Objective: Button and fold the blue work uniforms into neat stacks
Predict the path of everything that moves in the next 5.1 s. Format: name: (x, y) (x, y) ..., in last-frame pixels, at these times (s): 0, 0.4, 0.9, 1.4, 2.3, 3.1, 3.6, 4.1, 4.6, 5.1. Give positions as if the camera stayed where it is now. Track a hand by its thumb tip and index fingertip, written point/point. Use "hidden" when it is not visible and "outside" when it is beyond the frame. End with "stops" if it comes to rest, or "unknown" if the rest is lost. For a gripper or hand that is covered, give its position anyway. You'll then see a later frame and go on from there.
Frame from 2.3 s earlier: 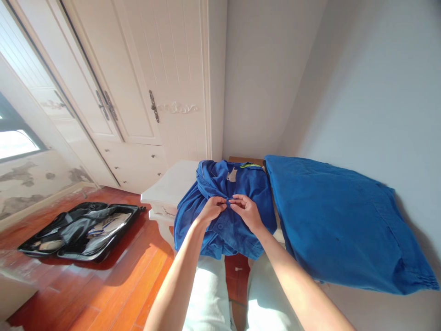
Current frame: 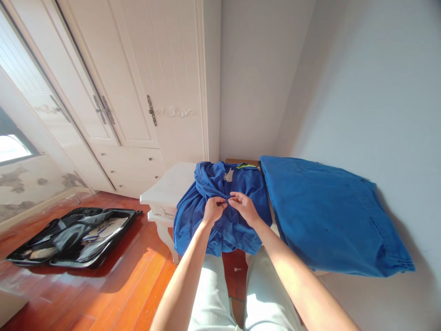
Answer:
left hand: (226, 205)/(228, 204) (227, 206)/(228, 206) (226, 206)/(228, 206) (226, 205)/(229, 205) (224, 205)/(225, 195) (223, 206)/(223, 200) stops
right hand: (229, 201)/(229, 194) (230, 202)/(229, 196) (229, 204)/(230, 195) (229, 203)/(233, 195) (228, 205)/(229, 196) (230, 202)/(226, 201) stops

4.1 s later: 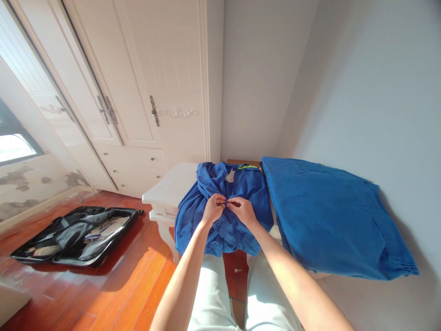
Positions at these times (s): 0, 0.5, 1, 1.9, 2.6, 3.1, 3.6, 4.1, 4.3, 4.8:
left hand: (226, 207)/(226, 200) (225, 207)/(225, 200) (226, 206)/(224, 200) (224, 207)/(221, 200) (226, 206)/(230, 201) (224, 204)/(229, 203) (224, 205)/(229, 203) (220, 208)/(223, 200) (209, 199)/(212, 191) (210, 206)/(212, 202)
right hand: (228, 204)/(227, 202) (230, 203)/(226, 202) (231, 202)/(228, 202) (231, 204)/(224, 203) (232, 204)/(228, 204) (229, 203)/(231, 201) (231, 202)/(230, 203) (232, 203)/(228, 199) (242, 205)/(230, 193) (249, 205)/(244, 210)

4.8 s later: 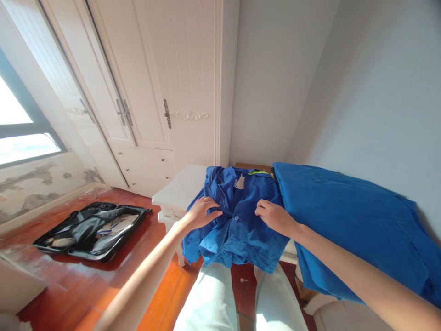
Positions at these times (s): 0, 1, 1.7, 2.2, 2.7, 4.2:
left hand: (220, 212)/(222, 208) (232, 193)/(237, 196) (244, 193)/(247, 186) (242, 196)/(240, 201) (236, 193)/(237, 193) unknown
right hand: (262, 214)/(256, 218) (264, 216)/(254, 215) (259, 191)/(260, 182) (262, 198)/(246, 193) (266, 204)/(257, 209) (268, 200)/(258, 201)

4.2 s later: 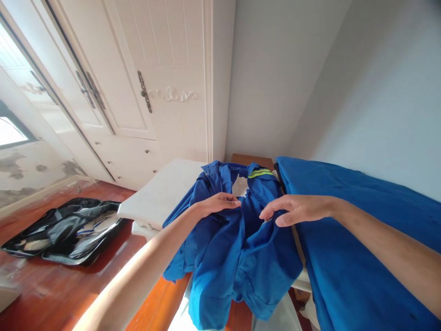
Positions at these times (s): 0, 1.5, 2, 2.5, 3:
right hand: (275, 223)/(260, 220) (262, 219)/(260, 226) (239, 209)/(235, 209) (238, 206)/(237, 203) (243, 208)/(235, 203)

